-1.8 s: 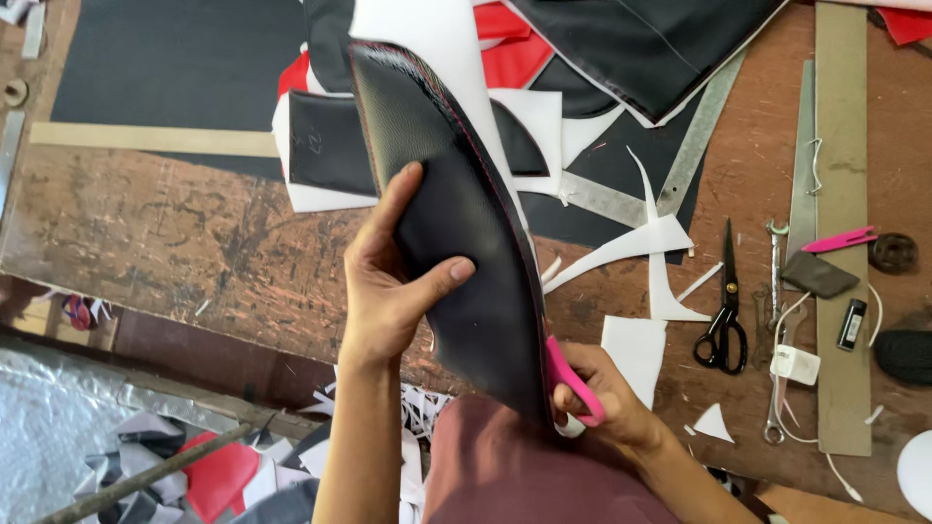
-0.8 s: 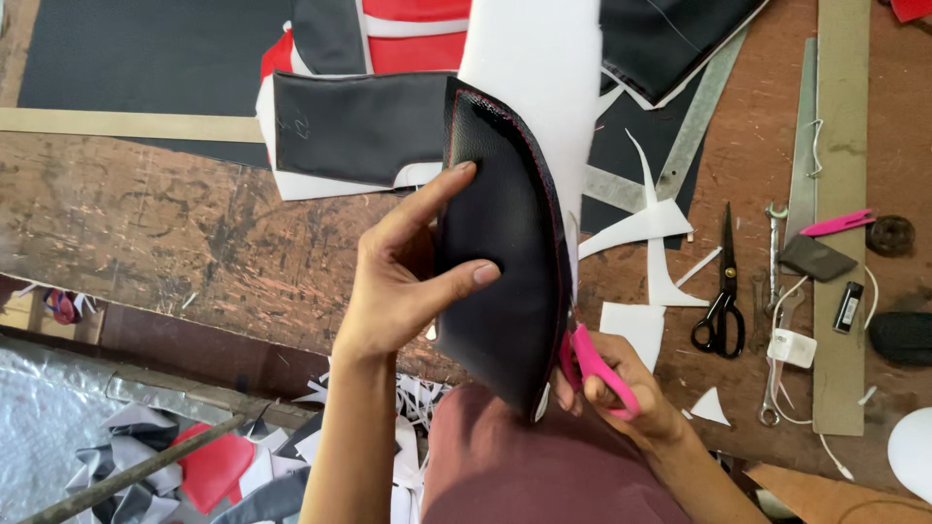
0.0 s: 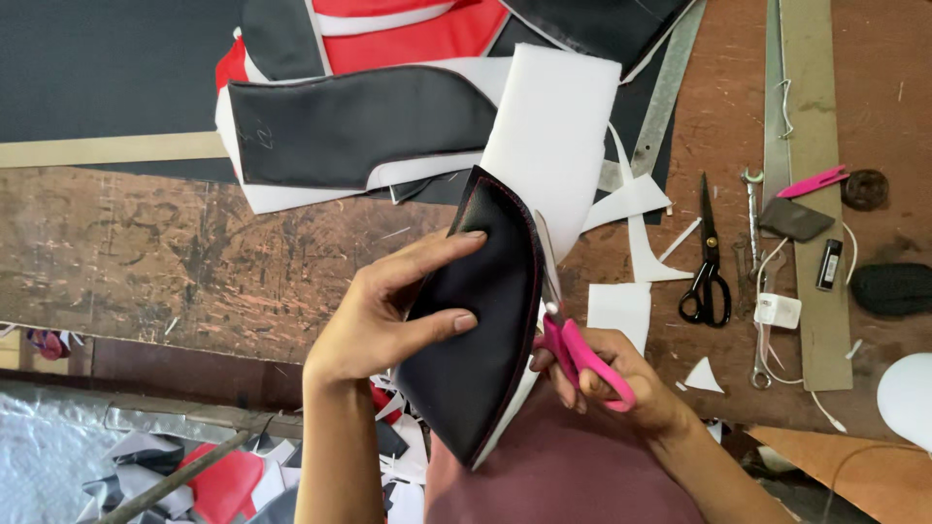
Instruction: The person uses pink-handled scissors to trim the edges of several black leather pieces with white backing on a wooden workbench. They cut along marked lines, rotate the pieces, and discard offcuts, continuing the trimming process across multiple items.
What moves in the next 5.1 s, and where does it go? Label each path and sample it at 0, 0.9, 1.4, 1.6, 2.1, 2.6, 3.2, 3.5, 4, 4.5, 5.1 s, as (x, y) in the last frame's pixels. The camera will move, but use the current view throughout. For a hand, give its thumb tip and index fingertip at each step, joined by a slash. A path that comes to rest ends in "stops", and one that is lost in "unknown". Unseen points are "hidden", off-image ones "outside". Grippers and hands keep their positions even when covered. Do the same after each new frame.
pink-handled scissors: (558, 323) (556, 343) (562, 339) (579, 287) (548, 218) (544, 366) (548, 387) (548, 386) (548, 383) (538, 372) (530, 356)
black leather piece with narrow tail: (473, 313) (455, 350) (432, 365) (442, 374) (449, 323) (320, 325) (284, 331) (282, 329) (318, 322) (359, 317) (386, 323)
left hand: (468, 325)/(472, 239) (437, 371)/(473, 292) (408, 378)/(461, 311) (458, 370)/(498, 309) (431, 393)/(403, 354) (342, 352)/(224, 304) (299, 324)/(147, 323) (303, 332)/(163, 331) (339, 327)/(218, 312) (387, 329)/(271, 290) (415, 341)/(317, 289)
right hand: (588, 374)/(540, 357) (593, 394)/(554, 398) (589, 385)/(559, 392) (606, 337)/(559, 331) (510, 302)/(508, 280) (581, 416)/(541, 406) (589, 423)/(556, 416) (576, 424)/(556, 418) (566, 418)/(541, 418) (575, 406)/(545, 411) (557, 398)/(539, 391)

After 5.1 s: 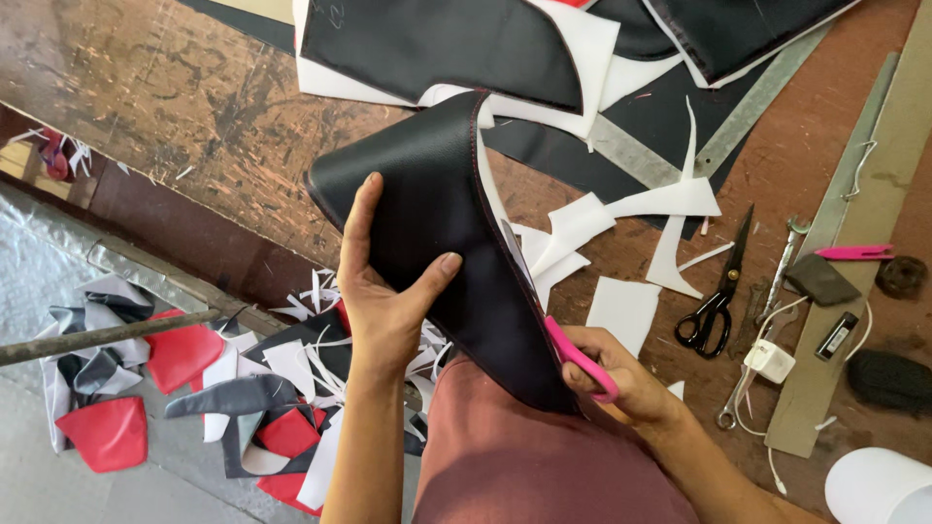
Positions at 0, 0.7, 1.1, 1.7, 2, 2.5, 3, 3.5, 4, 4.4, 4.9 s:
pink-handled scissors: (550, 323) (532, 345) (583, 307) (567, 299) (564, 291) (556, 288) (541, 289) (538, 279) (561, 250) (643, 139) (594, 261)
black leather piece with narrow tail: (437, 233) (452, 275) (461, 185) (364, 31) (338, 7) (326, 33) (332, 65) (355, 111) (406, 134) (508, 159) (452, 114)
left hand: (459, 261)/(382, 175) (341, 216)/(380, 149) (248, 120)/(387, 47) (406, 155)/outside (422, 156)/(205, 21) (428, 186)/(216, 112) (432, 204)/(228, 139) (442, 213)/(242, 153) (463, 243)/(296, 158) (495, 277)/(421, 164) (444, 201)/(366, 47)
right hand: (564, 371)/(545, 360) (552, 394)/(529, 363) (579, 354)/(549, 325) (562, 349)/(541, 307) (556, 341)/(532, 302) (561, 347)/(527, 315) (540, 340)/(515, 301) (540, 332)/(509, 288) (559, 311)/(522, 287) (611, 224)/(586, 179) (606, 317)/(564, 285)

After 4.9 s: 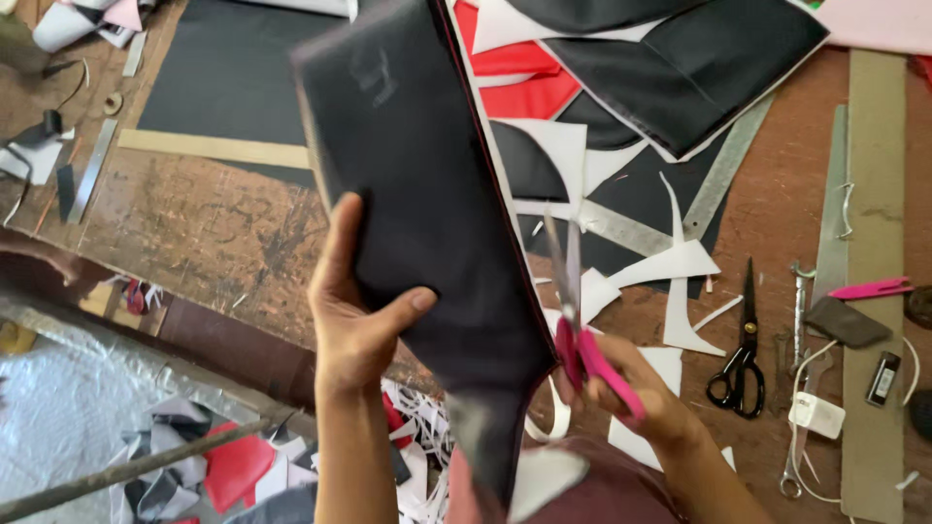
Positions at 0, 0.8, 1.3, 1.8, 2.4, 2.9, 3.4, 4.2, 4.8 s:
pink-handled scissors: (571, 327) (539, 347) (532, 342) (521, 349) (517, 358) (527, 364) (536, 368) (541, 372) (547, 363)
black leather piece with narrow tail: (430, 233) (270, 182) (289, 195) (279, 189) (301, 204) (345, 211) (391, 242) (417, 249) (436, 268)
left hand: (432, 296)/(364, 201) (344, 304)/(187, 229) (350, 289)/(218, 232) (347, 291)/(217, 234) (367, 305)/(260, 248) (393, 318)/(303, 256) (417, 329)/(348, 263) (437, 336)/(377, 267) (449, 348)/(394, 275)
right hand: (588, 373)/(554, 354) (564, 403)/(518, 352) (557, 391)/(515, 362) (540, 405)/(509, 373) (538, 410)/(506, 389) (538, 412)/(509, 388) (551, 407)/(514, 397) (553, 413)/(518, 399) (571, 406)/(525, 395)

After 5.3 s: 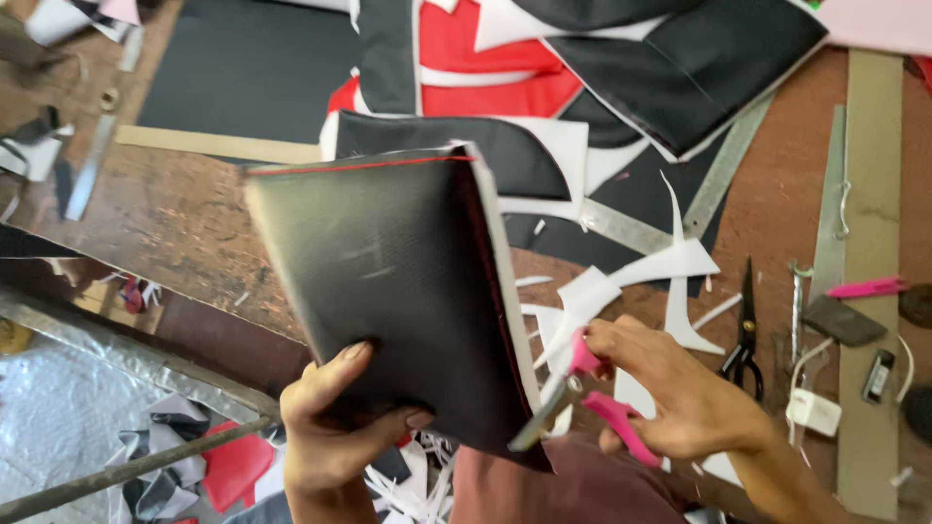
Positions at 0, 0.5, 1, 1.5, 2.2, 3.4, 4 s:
pink-handled scissors: (578, 384) (538, 369) (541, 358) (557, 349) (564, 332) (554, 317) (621, 362)
black leather piece with narrow tail: (400, 298) (382, 258) (440, 298) (476, 312) (492, 346) hidden hidden
black leather piece with wide white backing: (466, 143) (466, 143) (466, 143) (466, 143) (466, 143) (466, 143) (291, 162)
left hand: (420, 424)/(367, 347) (412, 361)/(350, 302) (452, 376)/(417, 306) (472, 391)/(448, 321) (478, 415)/(469, 341) (471, 336)/(457, 316) (487, 208)/(494, 201)
right hand: (594, 450)/(577, 366) (537, 420)/(502, 359) (532, 412)/(504, 366) (550, 393)/(527, 364) (561, 371)/(538, 351) (553, 350)/(539, 348) (619, 405)/(591, 396)

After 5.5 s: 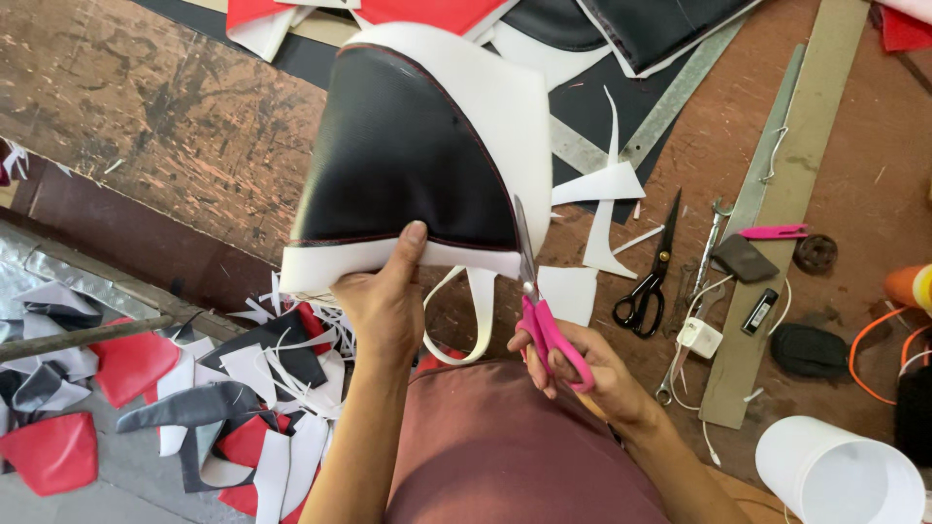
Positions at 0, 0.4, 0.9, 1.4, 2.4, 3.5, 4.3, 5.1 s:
pink-handled scissors: (534, 303) (534, 299) (542, 294) (553, 302) (568, 359) (556, 335) (549, 325) (626, 281)
black leather piece with wide white backing: (411, 160) (429, 177) (455, 201) (469, 221) (464, 230) (286, 101) (304, 98) outside
left hand: (417, 232)/(384, 205) (427, 252)/(402, 228) (440, 270)/(417, 238) (450, 287)/(436, 264) (359, 194)/(362, 166) (253, 184)/(173, 102) (281, 201)/(230, 130) outside
right hand: (549, 351)/(514, 342) (551, 349)/(512, 338) (560, 346)/(521, 337) (575, 351)/(528, 350) (589, 408)/(549, 387) (570, 392)/(537, 366) (562, 382)/(530, 353) (627, 333)/(601, 267)

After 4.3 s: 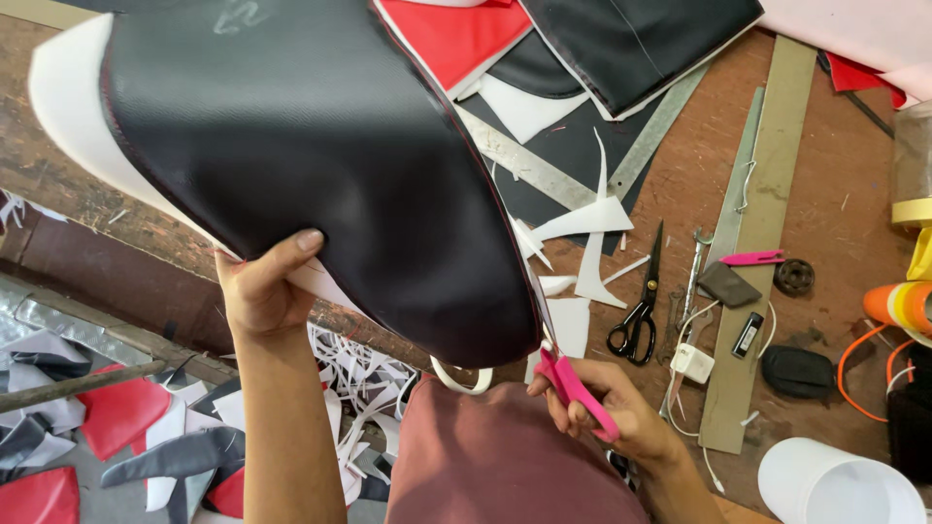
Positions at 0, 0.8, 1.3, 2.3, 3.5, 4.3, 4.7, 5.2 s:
pink-handled scissors: (553, 358) (623, 309) (629, 297) (581, 283) (554, 283) (532, 279) (532, 288) (533, 292)
black leather piece with wide white backing: (328, 160) (33, 5) outside (99, 83) outside (164, 110) (218, 112) (287, 148)
left hand: (315, 238)/(278, 178) outside unknown
right hand: (570, 411)/(536, 387) (628, 358)/(600, 297) (631, 337)/(605, 263) (581, 328)/(557, 276) (544, 326)/(519, 295) (548, 338)/(500, 305) (551, 345)/(507, 312) (533, 340)/(496, 301)

